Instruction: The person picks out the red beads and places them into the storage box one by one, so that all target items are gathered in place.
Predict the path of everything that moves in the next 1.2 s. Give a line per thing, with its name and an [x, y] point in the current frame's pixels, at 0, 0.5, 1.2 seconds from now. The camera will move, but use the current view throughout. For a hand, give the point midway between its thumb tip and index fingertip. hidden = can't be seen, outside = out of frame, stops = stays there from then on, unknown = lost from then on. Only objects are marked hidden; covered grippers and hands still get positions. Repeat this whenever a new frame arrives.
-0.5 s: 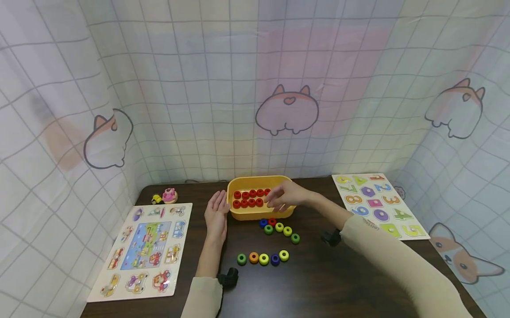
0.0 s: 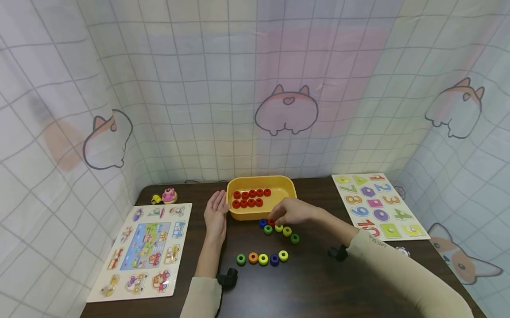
red bead: [272, 222] [271, 222] [268, 233]

